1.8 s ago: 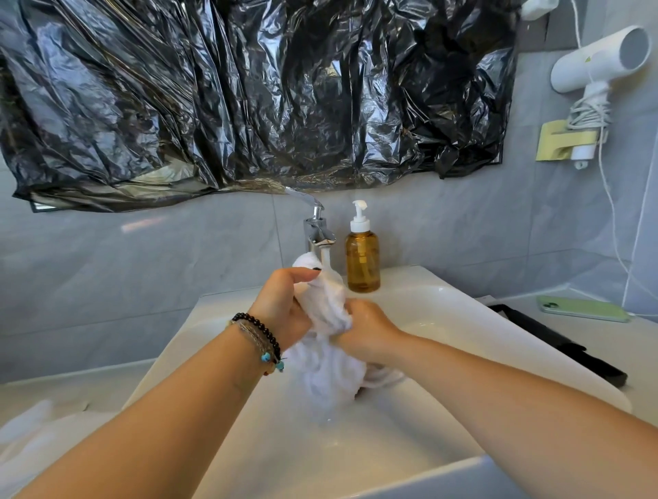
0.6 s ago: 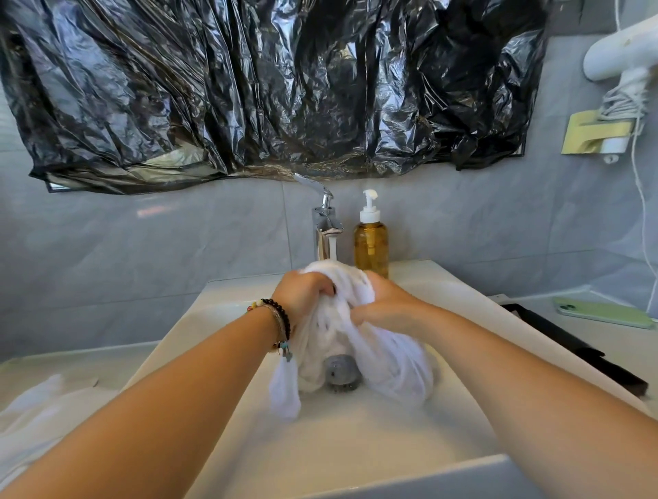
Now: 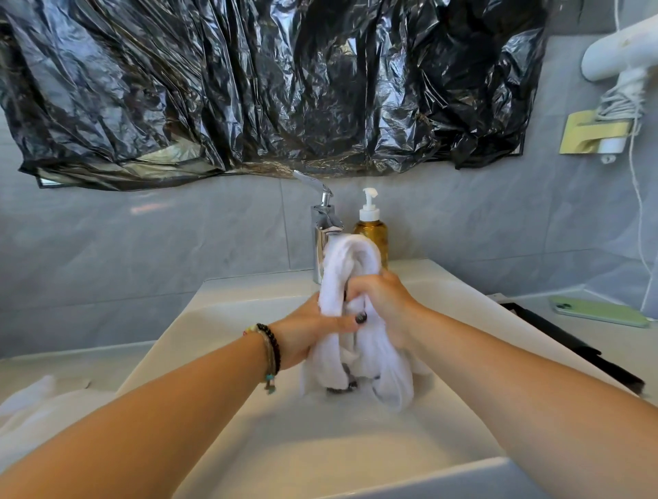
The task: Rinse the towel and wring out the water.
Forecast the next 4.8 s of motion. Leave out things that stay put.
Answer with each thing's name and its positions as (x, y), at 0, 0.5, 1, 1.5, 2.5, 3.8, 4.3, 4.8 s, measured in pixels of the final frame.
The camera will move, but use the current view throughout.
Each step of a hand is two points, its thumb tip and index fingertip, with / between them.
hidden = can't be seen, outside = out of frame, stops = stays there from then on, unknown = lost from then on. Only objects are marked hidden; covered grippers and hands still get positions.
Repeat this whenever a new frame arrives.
wet white towel: (355, 327) (339, 345) (349, 377) (349, 371) (334, 377) (324, 338) (334, 314) (334, 315)
left hand: (368, 320)/(364, 296) (356, 341)/(364, 316) (366, 367)/(363, 351) (345, 331)/(336, 310) (342, 353)/(337, 341) (328, 287)/(306, 299) (332, 276)/(321, 279) (337, 271)/(321, 268)
right hand: (347, 294)/(341, 287) (382, 314)/(361, 243) (365, 326)/(337, 309) (351, 343)/(351, 323) (345, 322)/(333, 315) (334, 347)/(330, 320) (319, 316)/(320, 308) (320, 326)/(324, 310)

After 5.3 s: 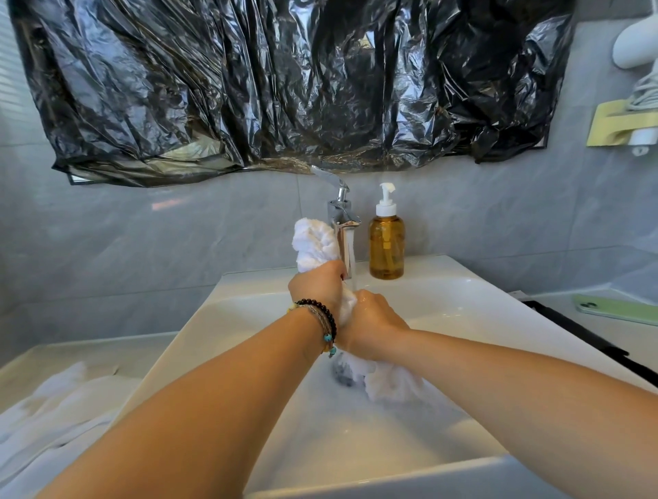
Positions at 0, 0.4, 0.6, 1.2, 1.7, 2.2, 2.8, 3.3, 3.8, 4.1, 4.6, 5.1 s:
wet white towel: (347, 314) (337, 320) (341, 284) (344, 326) (346, 338) (347, 331) (337, 338) (329, 345) (325, 339) (327, 338) (324, 325) (324, 335)
left hand: (341, 273)/(330, 271) (346, 256)/(316, 276) (329, 280)/(295, 279) (351, 349)/(338, 306) (358, 306)/(360, 307) (365, 288)/(361, 288) (347, 300)/(347, 297) (367, 318)/(351, 313) (326, 314)/(333, 315) (355, 321)/(341, 321) (321, 263)/(340, 271) (324, 284)/(340, 291)
right hand: (330, 323)/(335, 307) (353, 361)/(356, 339) (360, 297)/(379, 297) (352, 303)/(355, 284) (380, 305)/(371, 303) (368, 278)/(372, 276) (398, 287)/(391, 281) (381, 285)/(388, 287) (361, 307)/(363, 303) (359, 298)/(367, 296) (369, 266)/(369, 294) (389, 274)/(395, 282)

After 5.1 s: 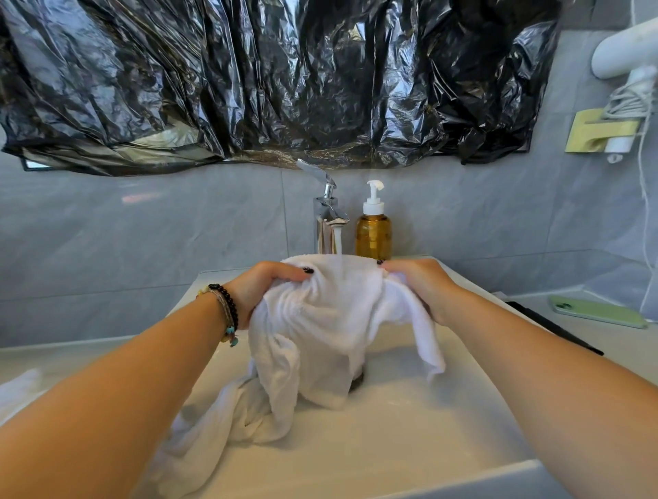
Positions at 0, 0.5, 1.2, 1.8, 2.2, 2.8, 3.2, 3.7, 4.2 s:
wet white towel: (308, 337) (307, 357) (315, 362) (322, 350) (360, 351) (366, 333) (349, 329) (345, 341) (359, 329)
left hand: (310, 285)/(326, 291) (335, 291)/(344, 288) (331, 270)/(340, 259) (311, 251)/(315, 258) (348, 286)/(353, 288) (298, 264)/(289, 268) (269, 250)/(273, 252) (276, 302)/(256, 293) (299, 239)/(288, 263)
right hand: (376, 274)/(383, 282) (350, 297)/(340, 279) (339, 295)/(333, 319) (343, 263)/(324, 287) (371, 260)/(363, 262) (427, 228)/(441, 247) (431, 233)/(441, 254) (416, 270)/(427, 265) (427, 245)/(425, 243)

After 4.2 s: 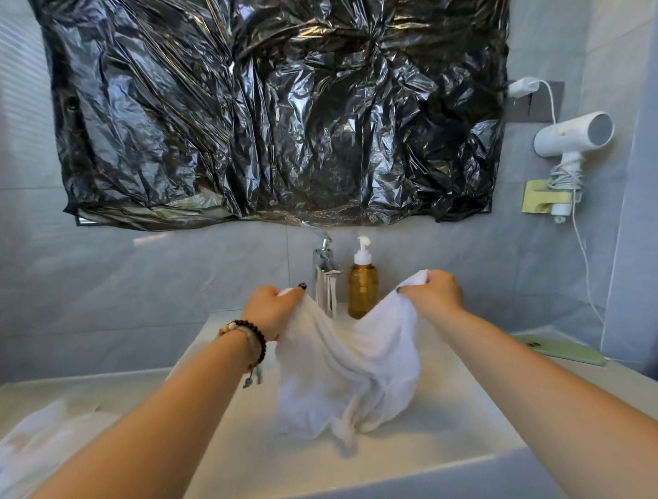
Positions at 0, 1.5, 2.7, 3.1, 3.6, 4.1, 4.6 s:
wet white towel: (350, 362) (332, 353) (342, 380) (332, 386) (332, 406) (336, 395) (342, 389)
left hand: (302, 286)/(293, 306) (326, 301)/(318, 281) (364, 342)/(365, 337) (348, 359)/(348, 348) (353, 383)/(350, 365) (347, 360)/(336, 346) (329, 346)/(331, 332)
right hand: (405, 292)/(403, 290) (344, 269)/(347, 268) (341, 309)/(334, 305) (360, 355)/(338, 295) (343, 357)/(327, 334) (343, 357)/(343, 342) (351, 374)/(348, 368)

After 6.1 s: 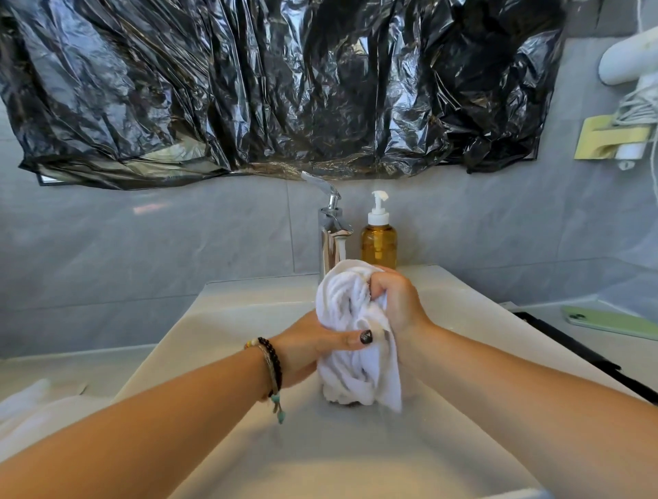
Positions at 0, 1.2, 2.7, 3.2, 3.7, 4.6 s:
wet white towel: (358, 334) (354, 363) (331, 300) (327, 309) (314, 303) (315, 312)
left hand: (381, 347)/(379, 315) (377, 346)/(362, 333) (346, 274)/(334, 289) (346, 285)/(337, 292) (324, 273)/(306, 283) (337, 266)/(321, 285)
right hand: (365, 300)/(362, 286) (325, 291)/(331, 294) (351, 266)/(359, 284) (346, 272)/(354, 285) (356, 259)/(334, 292) (336, 272)/(337, 293)

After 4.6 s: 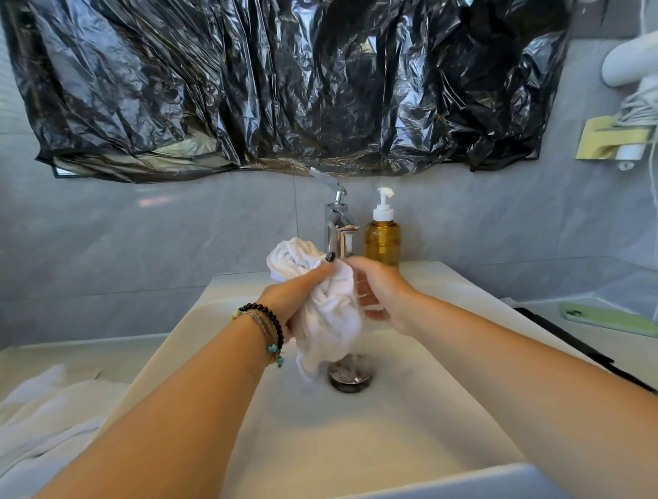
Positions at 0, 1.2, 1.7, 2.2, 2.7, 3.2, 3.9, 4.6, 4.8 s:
wet white towel: (322, 303) (350, 342) (344, 353) (334, 351) (362, 349) (359, 356) (327, 359) (341, 351) (332, 343)
left hand: (345, 259)/(328, 277) (357, 292)/(352, 298) (330, 283)/(331, 301) (310, 266)/(314, 279) (369, 282)/(368, 302) (349, 277)/(353, 282) (288, 275)/(274, 304) (325, 268)/(330, 275) (296, 255)/(303, 263)
right hand: (343, 265)/(344, 285) (375, 250)/(370, 265) (355, 285)/(352, 275) (325, 250)/(327, 260) (388, 260)/(391, 262) (357, 307)/(366, 305) (300, 283)/(327, 287) (327, 327)/(331, 317) (308, 326)/(315, 319)

